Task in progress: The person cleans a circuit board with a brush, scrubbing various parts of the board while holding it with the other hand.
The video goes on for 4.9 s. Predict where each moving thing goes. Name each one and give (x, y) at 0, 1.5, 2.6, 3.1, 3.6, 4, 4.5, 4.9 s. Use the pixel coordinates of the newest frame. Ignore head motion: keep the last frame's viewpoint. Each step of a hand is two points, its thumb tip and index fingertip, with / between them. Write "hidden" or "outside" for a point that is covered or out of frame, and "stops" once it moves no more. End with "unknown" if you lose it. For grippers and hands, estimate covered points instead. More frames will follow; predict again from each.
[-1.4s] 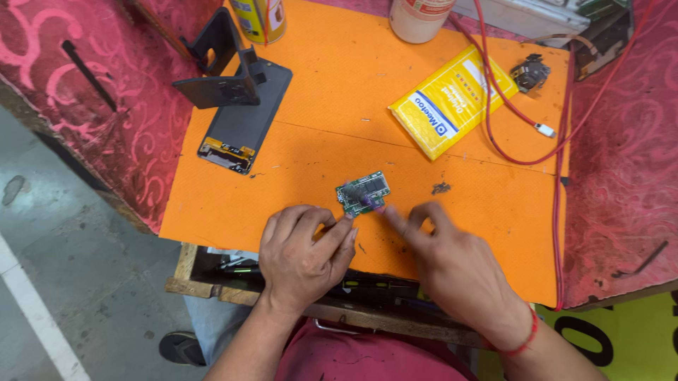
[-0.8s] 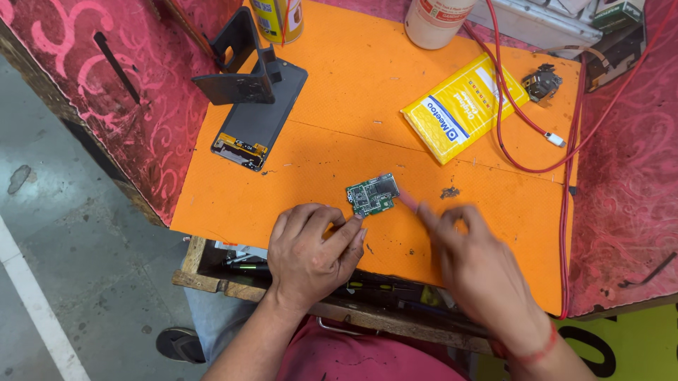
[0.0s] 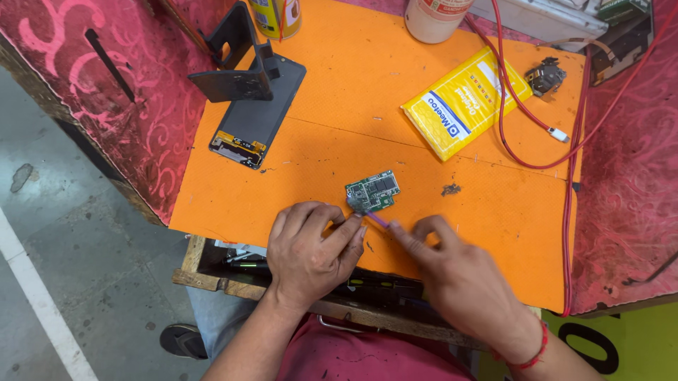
purple and teal toothbrush: (386, 225) (409, 190) (406, 205) (396, 200) (388, 222) (415, 204) (406, 207) (409, 200)
left hand: (361, 230)/(357, 219) (364, 219)/(343, 184) (362, 223)/(342, 187) (359, 223)/(340, 182) (362, 222)/(343, 183) stops
right hand: (425, 266)/(388, 225) (443, 232)/(420, 188) (439, 247)/(409, 195) (435, 242)/(406, 195) (429, 255)/(391, 216) (450, 247)/(425, 199) (447, 261)/(412, 200) (444, 247)/(415, 194)

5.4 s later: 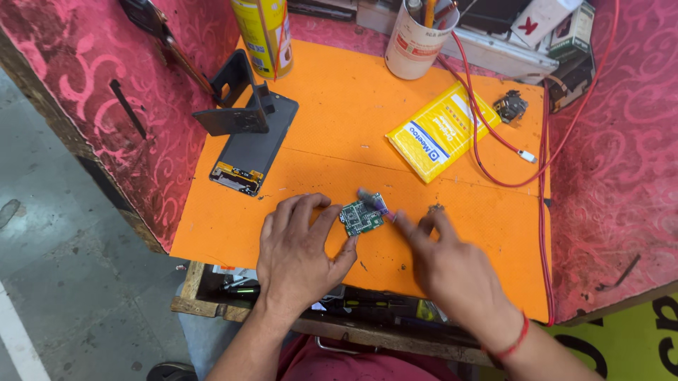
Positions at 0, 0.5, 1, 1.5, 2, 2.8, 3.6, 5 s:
small green circuit board: (362, 215) (361, 215) (361, 218) (358, 219) (363, 230) (361, 230) (361, 231) (367, 238)
purple and teal toothbrush: (390, 216) (388, 207) (377, 233) (384, 244) (372, 256) (388, 238) (383, 241) (399, 241)
left hand: (351, 242)/(335, 209) (352, 240)/(336, 210) (354, 239)/(335, 206) (352, 239)/(331, 207) (361, 256)/(332, 226) (353, 259)/(331, 228) (351, 260)/(332, 229) (364, 261)/(343, 230)
right hand: (427, 253)/(400, 210) (413, 229)/(401, 205) (423, 283)/(378, 231) (420, 288)/(384, 243) (416, 300)/(375, 255) (422, 281)/(389, 231) (425, 287)/(384, 237) (423, 279)/(404, 235)

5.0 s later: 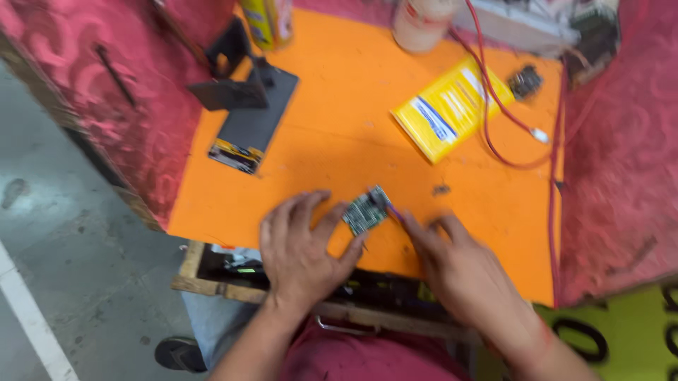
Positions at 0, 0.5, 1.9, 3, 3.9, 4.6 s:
small green circuit board: (364, 212) (344, 190) (334, 169) (347, 172) (353, 194) (351, 191)
purple and teal toothbrush: (397, 215) (396, 177) (350, 156) (361, 151) (372, 190) (359, 206)
left hand: (361, 235)/(340, 204) (333, 212)/(320, 180) (330, 215)/(320, 185) (335, 206)/(315, 175) (360, 215)/(332, 192) (354, 217)/(329, 189)
right hand: (422, 254)/(403, 208) (413, 198)/(409, 178) (376, 163)/(351, 154) (373, 156)/(367, 148) (413, 226)/(376, 193) (399, 233)/(359, 205)

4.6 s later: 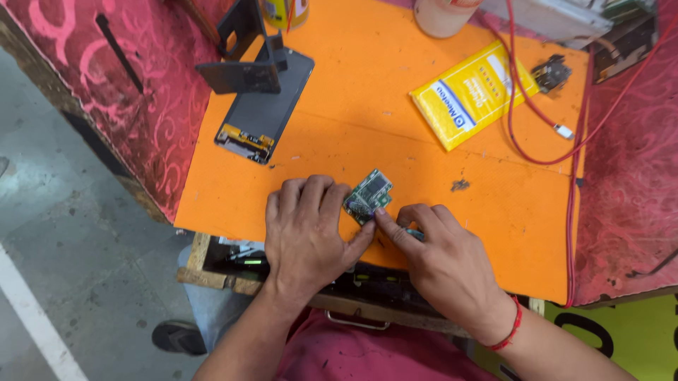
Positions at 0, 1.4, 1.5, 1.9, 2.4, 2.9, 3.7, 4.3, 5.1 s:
small green circuit board: (369, 196) (368, 197) (368, 195) (370, 197) (369, 198) (370, 191) (384, 193) stops
purple and teal toothbrush: (375, 212) (392, 185) (377, 205) (391, 184) (381, 178) (410, 215) (425, 233) (415, 230) (419, 201)
left hand: (369, 223)/(345, 192) (367, 226)/(346, 195) (368, 226)/(346, 195) (368, 229)/(347, 198) (366, 224)/(346, 196) (368, 221)/(343, 188) (375, 224)/(362, 188) (375, 226)/(355, 192) (371, 229)/(368, 215)
right hand: (415, 243)/(375, 211) (422, 227)/(399, 185) (418, 245)/(379, 207) (424, 224)/(399, 186) (417, 219)/(391, 177) (444, 236)/(446, 207) (466, 281)/(438, 233) (442, 263)/(422, 229) (444, 238)/(432, 205)

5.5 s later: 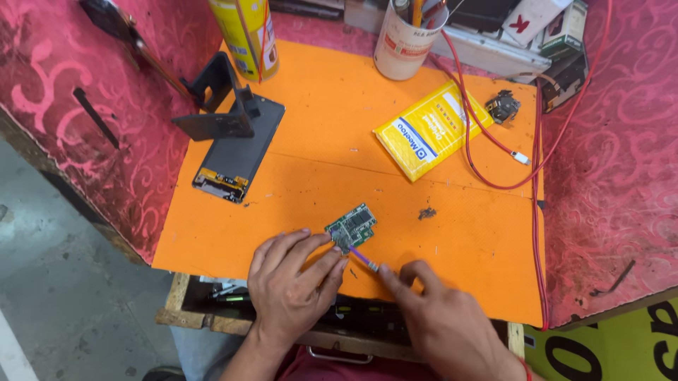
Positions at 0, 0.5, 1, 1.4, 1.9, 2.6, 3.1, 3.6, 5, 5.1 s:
purple and teal toothbrush: (371, 265) (381, 250) (391, 239) (381, 261) (392, 264) (372, 266) (366, 258) (373, 248) (378, 230) (374, 260)
left hand: (342, 259)/(336, 250) (343, 262)/(338, 251) (343, 261)/(337, 253) (343, 261)/(339, 252) (341, 262)/(336, 251) (343, 260)/(338, 248) (343, 255)/(325, 219) (340, 254)/(318, 223) stops
right hand: (411, 305)/(380, 266) (420, 291)/(387, 246) (417, 275)/(402, 245) (422, 299)/(388, 257) (423, 301)/(395, 255) (410, 306)/(381, 268) (399, 295)/(376, 263) (414, 287)/(380, 246) (403, 266)/(390, 237) (405, 300)/(386, 265)

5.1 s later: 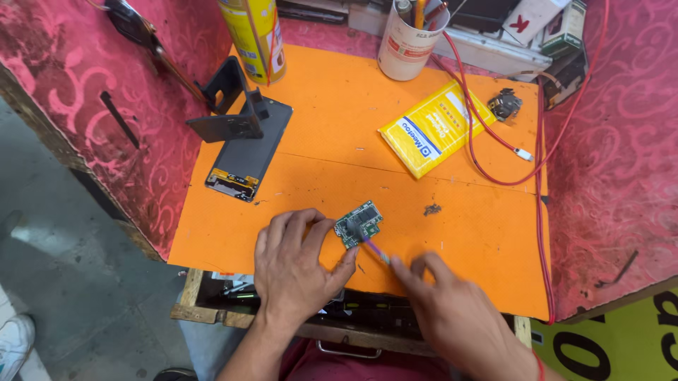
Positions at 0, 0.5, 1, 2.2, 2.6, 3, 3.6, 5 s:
purple and teal toothbrush: (382, 256) (385, 251) (377, 261) (383, 233) (328, 243) (334, 254) (319, 231) (329, 246)
left hand: (352, 251)/(329, 223) (353, 251)/(331, 224) (353, 253)/(330, 224) (376, 284)/(356, 258) (318, 263)/(319, 247) (310, 292)/(322, 256) (303, 256)/(308, 232) (307, 293)/(315, 250)
right hand: (415, 294)/(394, 260) (416, 287)/(390, 250) (414, 296)/(386, 265) (400, 259)/(400, 222) (380, 263)/(376, 218) (371, 241)/(364, 204) (381, 241)/(365, 204) (379, 230)/(366, 205)

